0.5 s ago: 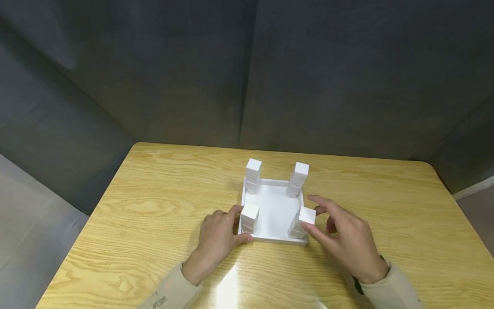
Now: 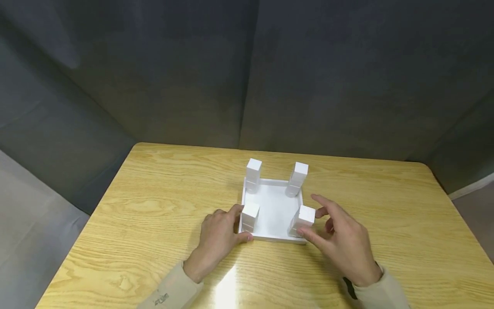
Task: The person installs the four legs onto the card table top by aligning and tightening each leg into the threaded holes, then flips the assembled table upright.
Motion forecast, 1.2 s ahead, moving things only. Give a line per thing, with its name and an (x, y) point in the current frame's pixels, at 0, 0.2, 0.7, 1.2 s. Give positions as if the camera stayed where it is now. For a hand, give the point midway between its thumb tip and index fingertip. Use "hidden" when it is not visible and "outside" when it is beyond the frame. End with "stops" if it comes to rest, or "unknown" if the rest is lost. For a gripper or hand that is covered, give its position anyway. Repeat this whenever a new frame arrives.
left hand: (254, 221) (255, 222) (252, 234) unknown
right hand: (310, 210) (313, 224) (306, 242) unknown

